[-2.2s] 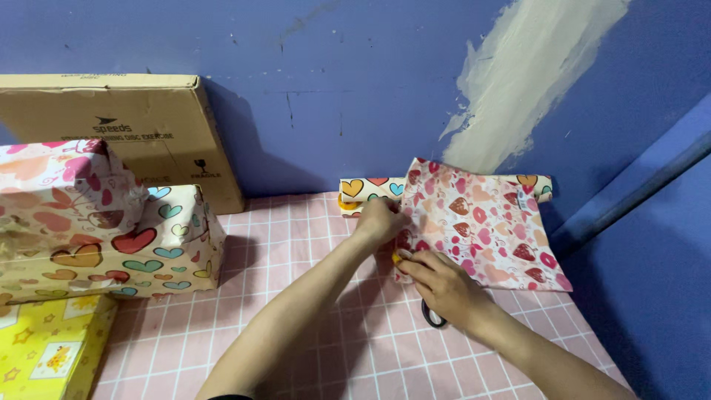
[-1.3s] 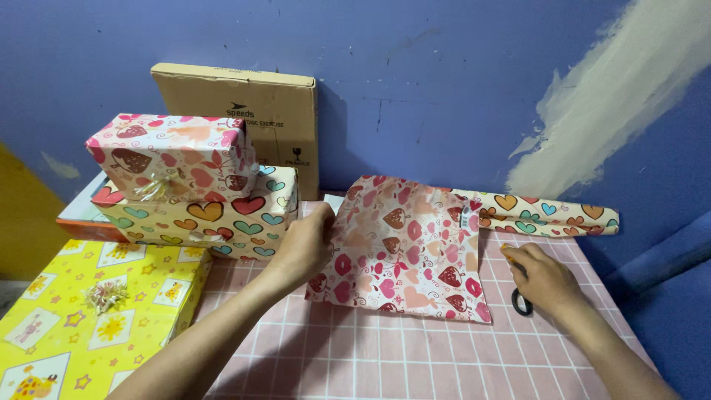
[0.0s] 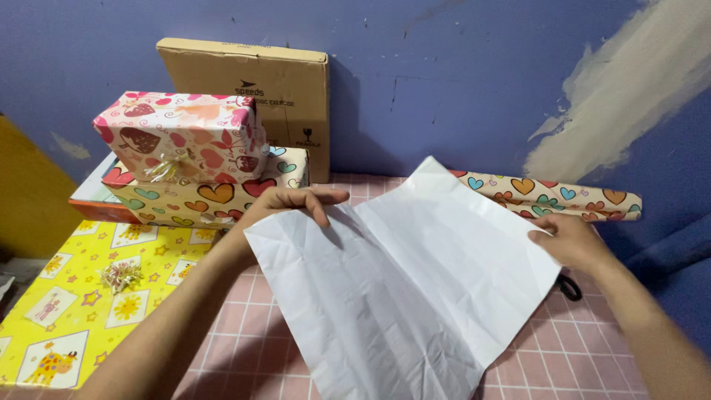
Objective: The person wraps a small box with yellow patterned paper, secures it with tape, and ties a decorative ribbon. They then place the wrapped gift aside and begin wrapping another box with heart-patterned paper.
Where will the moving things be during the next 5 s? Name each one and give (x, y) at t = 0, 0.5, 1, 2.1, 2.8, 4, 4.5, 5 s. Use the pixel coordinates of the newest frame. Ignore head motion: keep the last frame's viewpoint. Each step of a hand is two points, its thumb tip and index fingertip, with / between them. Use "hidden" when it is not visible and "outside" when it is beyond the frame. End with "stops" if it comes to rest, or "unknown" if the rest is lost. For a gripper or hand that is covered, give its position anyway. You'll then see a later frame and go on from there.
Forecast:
pink heart-patterned wrapping paper sheet: (405, 283) (436, 299) (446, 309) (434, 300) (396, 255) stops
orange and white product box: (98, 191) (98, 191) (98, 191) (98, 191) (98, 191) (98, 191) (87, 178) outside
left hand: (314, 223)/(318, 226) (406, 295)/(393, 262) (398, 342)/(408, 279) (394, 304)/(377, 239) (391, 296)/(372, 228) (68, 188)/(52, 197) (82, 185)/(85, 205) outside
right hand: (533, 236)/(536, 227) (570, 291)/(575, 278) (465, 315)/(451, 265) (439, 303)/(436, 245) (446, 311)/(445, 244) (182, 274)/(187, 217) (166, 269)/(167, 219) (161, 268)/(167, 217)

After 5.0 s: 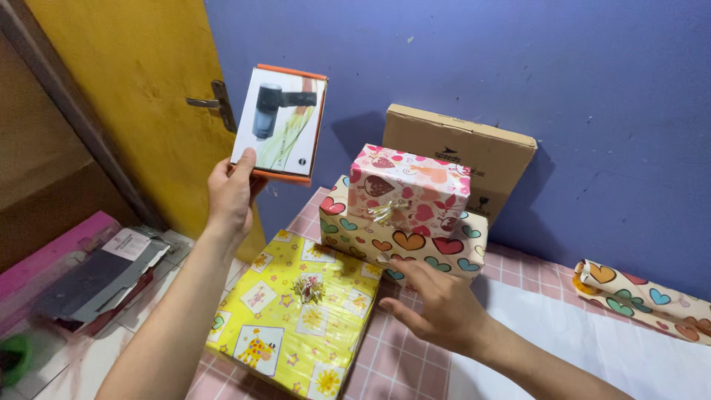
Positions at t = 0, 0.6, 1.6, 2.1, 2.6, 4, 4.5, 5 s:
orange and white product box: (280, 124) (472, 76) (650, 350) outside (620, 386) stops
pink heart-patterned gift with bow: (409, 190) (409, 190) (409, 190) (409, 190) (409, 190) (404, 191) (392, 186) (392, 186)
cream gift with colorful hearts: (400, 242) (400, 242) (400, 242) (400, 242) (400, 242) (400, 242) (400, 254) (384, 245)
left hand: (247, 152)/(252, 156) (391, 145)/(354, 112) outside/(553, 334) outside/(564, 393) (397, 215)/(368, 190) (354, 194)/(344, 185) (350, 222)/(346, 192) (327, 206)/(328, 182)
right hand: (384, 306)/(395, 261) (514, 279)/(530, 226) outside/(661, 371) outside (543, 305)/(546, 264) (455, 231)/(476, 186) (441, 265)/(472, 207) (419, 250)/(446, 197)

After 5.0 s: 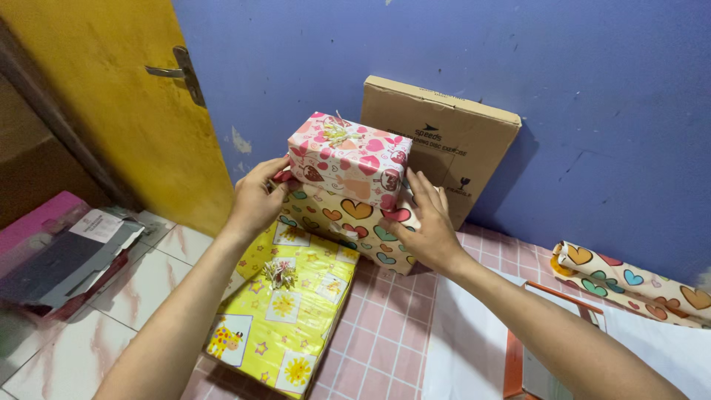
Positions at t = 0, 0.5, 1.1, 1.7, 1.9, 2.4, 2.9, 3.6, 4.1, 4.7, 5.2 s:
pink heart-patterned wrapping paper sheet: (544, 350) (544, 350) (544, 350) (544, 350) (544, 350) (544, 350) (544, 350) outside outside (609, 397) (608, 395)
orange and white product box: (550, 350) (550, 350) (550, 350) (550, 350) (550, 350) (550, 350) (601, 377) (583, 372) (579, 371) (578, 372) (606, 386)
yellow giraffe-patterned gift with bow: (276, 302) (276, 302) (287, 306) (283, 297) (288, 297) (268, 290) stops
left hand: (288, 180)/(288, 155) (282, 181)/(264, 146) (257, 269)/(241, 248) (254, 264)/(241, 245) (257, 261)/(242, 240) (405, 294)/(383, 242) (470, 346)/(442, 329) (440, 323)/(428, 304) (427, 318)/(415, 299) stops
right hand: (381, 226)/(410, 171) (378, 225)/(410, 167) (363, 328)/(365, 278) (352, 308)/(356, 271) (357, 310)/(361, 269) (483, 315)/(485, 271) (576, 399)/(577, 328) outside/(572, 335) outside/(504, 307) outside/(540, 320) outside/(563, 323)

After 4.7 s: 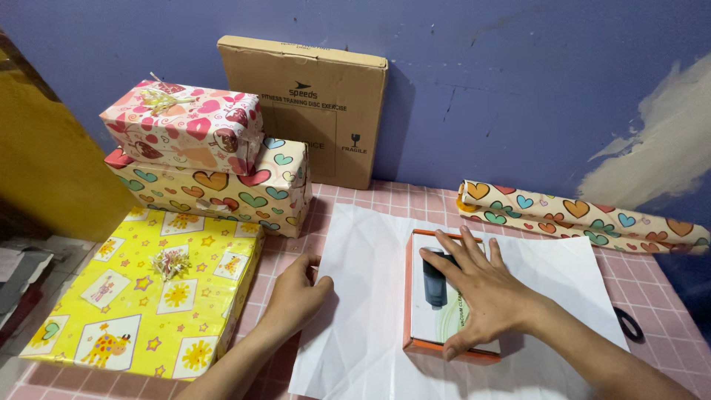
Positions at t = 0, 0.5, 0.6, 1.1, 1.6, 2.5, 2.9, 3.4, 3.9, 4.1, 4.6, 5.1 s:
pink heart-patterned wrapping paper sheet: (458, 311) (457, 310) (458, 310) (461, 313) (461, 313) (486, 309) (492, 312) (489, 308) (495, 310) stops
orange and white product box: (450, 294) (475, 300) (489, 301) (451, 297) (439, 295) (452, 298) (469, 299) stops
left hand: (327, 279)/(320, 264) (327, 279)/(321, 263) (328, 279)/(320, 263) (330, 279)/(323, 264) (334, 276)/(327, 261) (372, 240)/(389, 235) (368, 237)/(403, 232) (395, 229)/(403, 213) (393, 229)/(407, 231) (404, 249)/(411, 241) (414, 263)/(401, 234) (402, 242)/(400, 234)
right hand: (453, 361)/(430, 255) (479, 368)/(449, 253) (494, 366)/(463, 255) (447, 360)/(427, 253) (432, 353)/(415, 251) (429, 351)/(417, 251) (428, 352)/(417, 251) (430, 350)/(420, 254) (430, 351)/(423, 255) (431, 349)/(423, 252) (434, 320)/(448, 234) (446, 287)/(431, 281)

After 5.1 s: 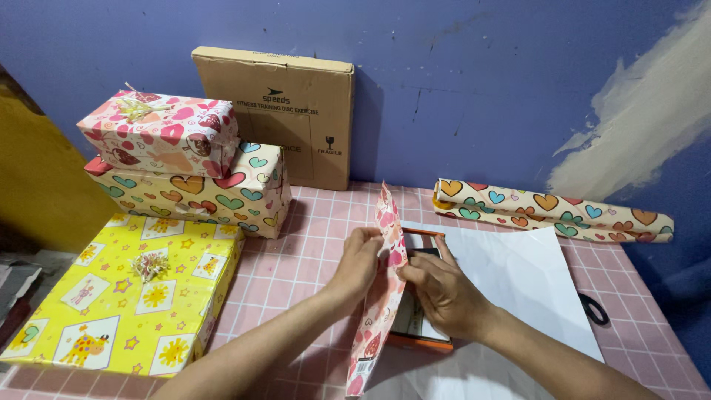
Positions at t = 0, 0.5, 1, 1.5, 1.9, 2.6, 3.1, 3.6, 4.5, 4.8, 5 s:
pink heart-patterned wrapping paper sheet: (467, 302) (468, 299) (471, 296) (468, 305) (472, 309) (466, 311) (472, 308) (446, 292) (444, 294) (448, 296) (449, 295)
orange and white product box: (421, 289) (421, 289) (421, 289) (421, 289) (421, 289) (421, 289) (435, 289) (413, 273) (435, 275) (445, 279) (448, 279)
left hand: (377, 240)/(377, 233) (384, 187)/(393, 199) (387, 185)/(397, 196) (372, 251)/(359, 265) (377, 383)/(355, 369) (392, 301)/(391, 265) (408, 307)/(400, 262) (391, 284)/(380, 238) (419, 288)/(406, 240) (432, 288)/(417, 240) (413, 271)/(401, 227)
right hand: (416, 282)/(400, 275) (415, 284)/(400, 277) (415, 290)/(400, 280) (412, 291)/(402, 282) (410, 288)/(402, 282) (411, 287)/(401, 278) (430, 269)/(447, 247) (409, 250)/(420, 234) (430, 258)/(435, 240) (431, 260)/(436, 243) (434, 261)/(441, 242)

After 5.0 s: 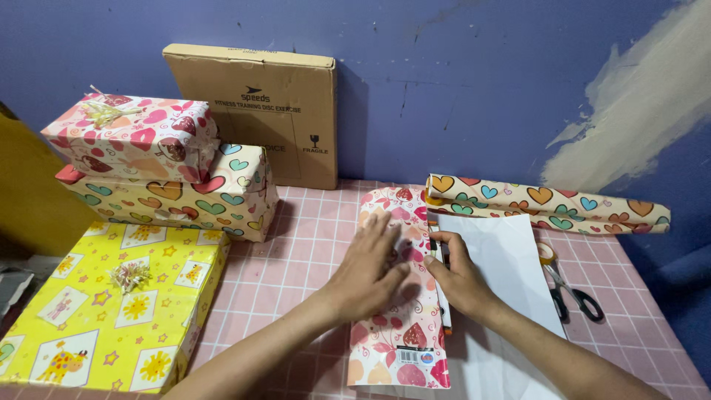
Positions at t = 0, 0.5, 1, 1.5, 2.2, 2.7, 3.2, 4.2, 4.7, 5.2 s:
pink heart-patterned wrapping paper sheet: (442, 294) (423, 290) (423, 291) (422, 291) (422, 291) (423, 286) stops
orange and white product box: (439, 280) (418, 274) (430, 252) hidden hidden hidden hidden hidden hidden hidden
left hand: (404, 272)/(391, 226) (376, 266)/(359, 226) (406, 288)/(372, 222) (408, 293)/(374, 222) (407, 293)/(374, 220) (420, 292)/(409, 233) (429, 294)/(417, 232) (366, 256)/(343, 257) (361, 313)/(334, 336) (363, 353)/(345, 371)
right hand: (427, 259)/(433, 240) (403, 257)/(418, 232) (410, 258)/(423, 231) (421, 260)/(423, 242) (422, 254)/(421, 242) (425, 253)/(422, 242) (424, 252)/(420, 245) (420, 261)/(403, 234) stops

